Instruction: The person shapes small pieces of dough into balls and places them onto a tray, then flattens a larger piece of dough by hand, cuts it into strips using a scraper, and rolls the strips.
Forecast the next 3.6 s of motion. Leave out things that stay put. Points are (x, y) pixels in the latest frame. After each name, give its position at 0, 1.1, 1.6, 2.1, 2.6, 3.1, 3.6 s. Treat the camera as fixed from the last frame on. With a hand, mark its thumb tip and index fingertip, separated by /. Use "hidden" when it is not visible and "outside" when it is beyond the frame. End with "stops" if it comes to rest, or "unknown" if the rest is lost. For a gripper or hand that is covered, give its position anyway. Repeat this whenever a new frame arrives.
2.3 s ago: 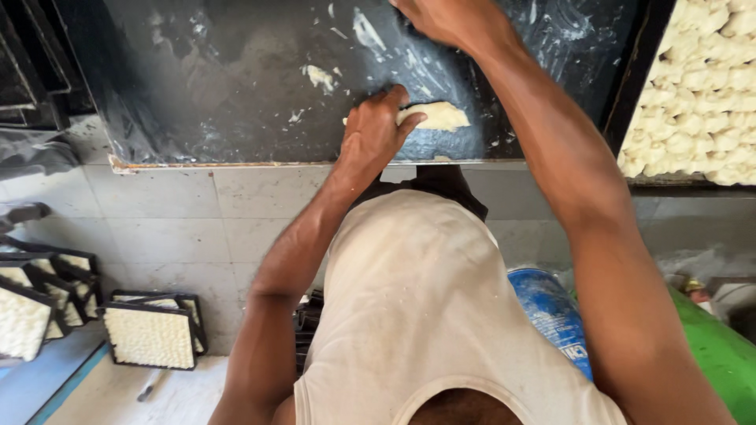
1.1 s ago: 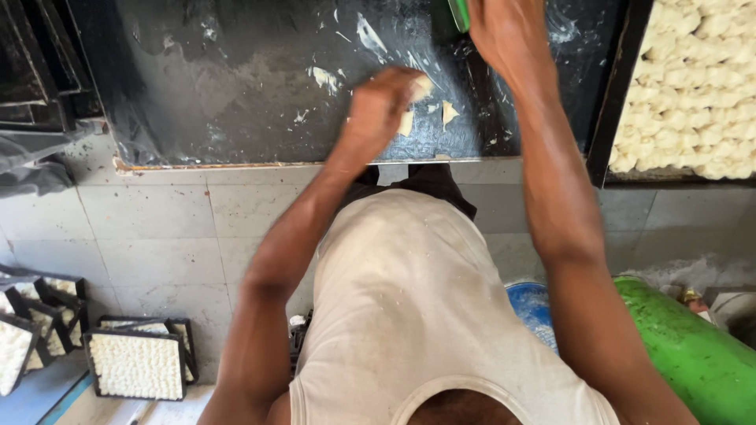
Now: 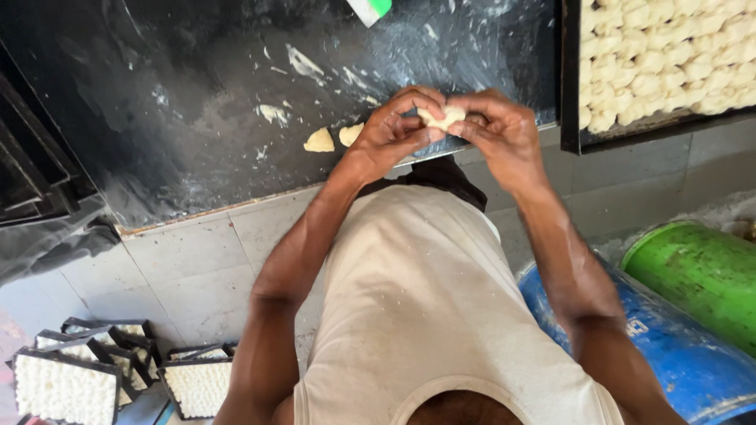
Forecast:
small piece of dough: (442, 117) (725, 84) hidden hidden hidden hidden hidden
small rounded piece of dough: (319, 142) (319, 142) (319, 142) (205, 157) (176, 150) (298, 59) (335, 131)
small triangular piece of dough: (351, 135) (351, 135) (351, 135) (351, 135) (241, 150) (281, 142) (328, 133)
left hand: (437, 135)/(446, 107) (530, 37)/(557, 20) (341, 154)/(357, 137) (220, 157)/(202, 129) (195, 149)/(186, 128) (313, 59)/(307, 35) (342, 150)/(351, 104)
right hand: (452, 127)/(454, 97) (738, 92)/(750, 84) (741, 29)/(739, 13) outside (280, 168)/(267, 158) (321, 96)/(310, 91) (343, 128)/(342, 107)

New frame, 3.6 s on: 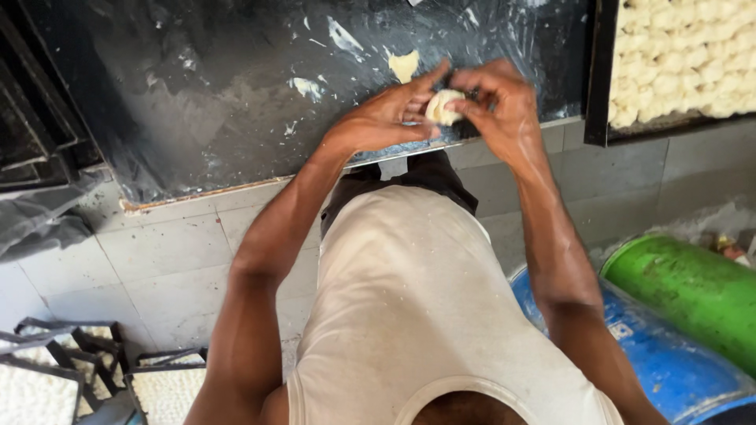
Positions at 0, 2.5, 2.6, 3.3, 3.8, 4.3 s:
green and white dough scraper: outside outside outside (361, 32) (470, 31) outside
small scrap of dough: (404, 65) (404, 65) (404, 65) (349, 52) (242, 48) outside
left hand: (440, 128)/(454, 82) (379, 6)/outside outside (265, 109)/(245, 71) (262, 51)/(258, 28) outside
right hand: (450, 104)/(455, 82) outside outside (374, 47)/(390, 28) (461, 23)/(475, 20) outside

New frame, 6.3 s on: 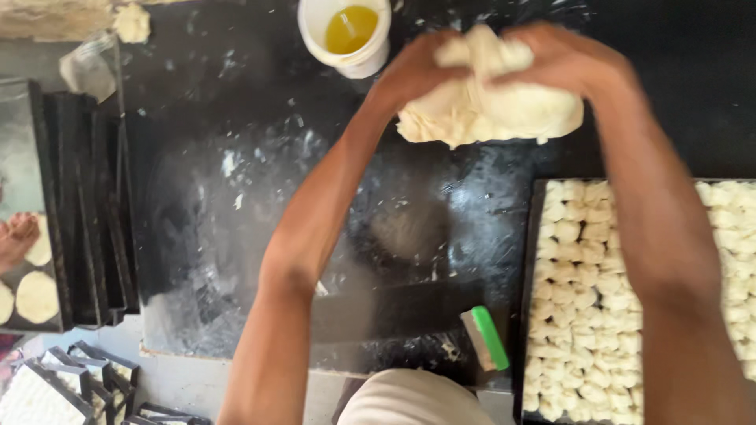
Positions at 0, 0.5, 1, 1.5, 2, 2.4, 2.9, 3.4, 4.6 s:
large sheet of dough: (490, 92) (387, 185) (366, 221) (354, 220) (365, 250) (352, 230) (350, 216) (349, 200) (284, 223)
right hand: (488, 92)/(498, 66) (379, 312)/(378, 261) (342, 280)/(365, 234) (350, 247)/(371, 215) (364, 212)/(388, 187) (344, 278)/(368, 232) (329, 268)/(346, 232) (373, 266)/(389, 222) (258, 237)/(279, 184)

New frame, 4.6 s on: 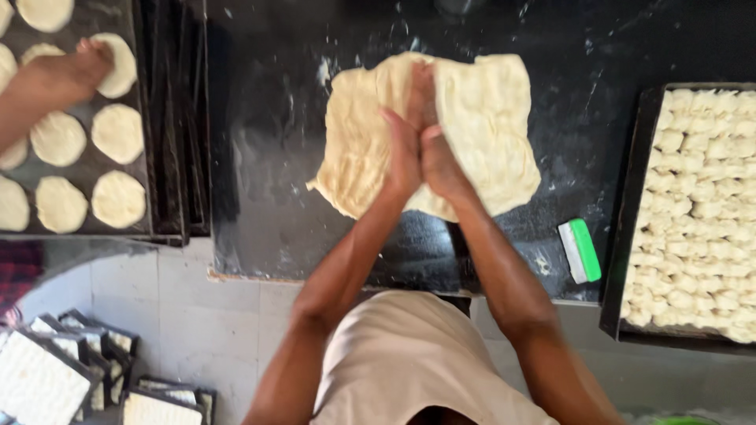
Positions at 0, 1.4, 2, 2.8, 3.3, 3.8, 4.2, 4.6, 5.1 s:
green and white dough scraper: (579, 250) (579, 250) (579, 250) (579, 250) (497, 188) (435, 170) (387, 156) hidden hidden
large sheet of dough: (428, 133) (404, 172) (411, 166) (457, 130) stops
left hand: (373, 109)/(401, 65) (320, 229)/(289, 207) (370, 150)/(321, 106) (396, 228)/(384, 179) (342, 124)/(329, 97) (348, 133)/(335, 105) (348, 120)/(334, 94) (336, 121)/(320, 93) unknown
right hand: (408, 144)/(416, 96) (348, 235)/(357, 195) (426, 114)/(443, 75) (547, 229)/(571, 200) (495, 171)/(517, 155) unknown

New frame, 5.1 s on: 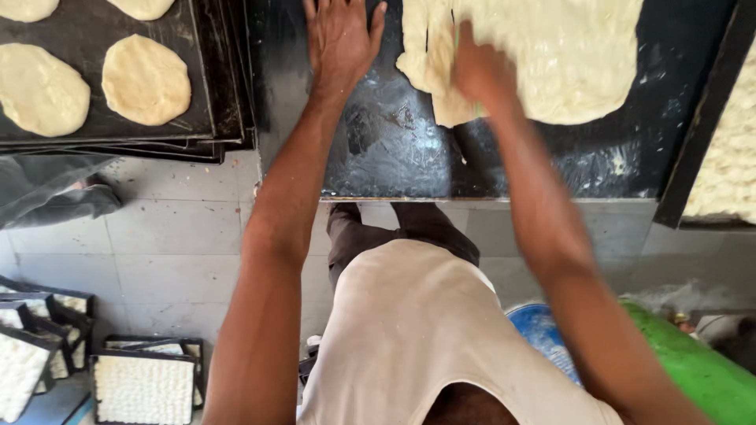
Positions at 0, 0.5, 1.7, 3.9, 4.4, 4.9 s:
green and white dough scraper: hidden hidden (511, 32) hidden (615, 87) outside
right hand: (459, 57)/(465, 27) outside (505, 3)/outside unknown

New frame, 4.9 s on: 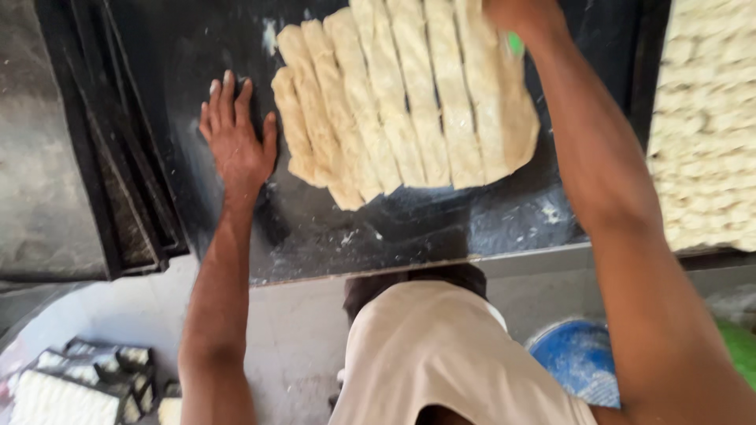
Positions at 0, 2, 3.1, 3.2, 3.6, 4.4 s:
green and white dough scraper: (514, 42) hidden hidden hidden (591, 129) (591, 129)
strip of dough: (391, 94) (391, 94) (391, 94) (391, 94) (391, 94) (401, 79)

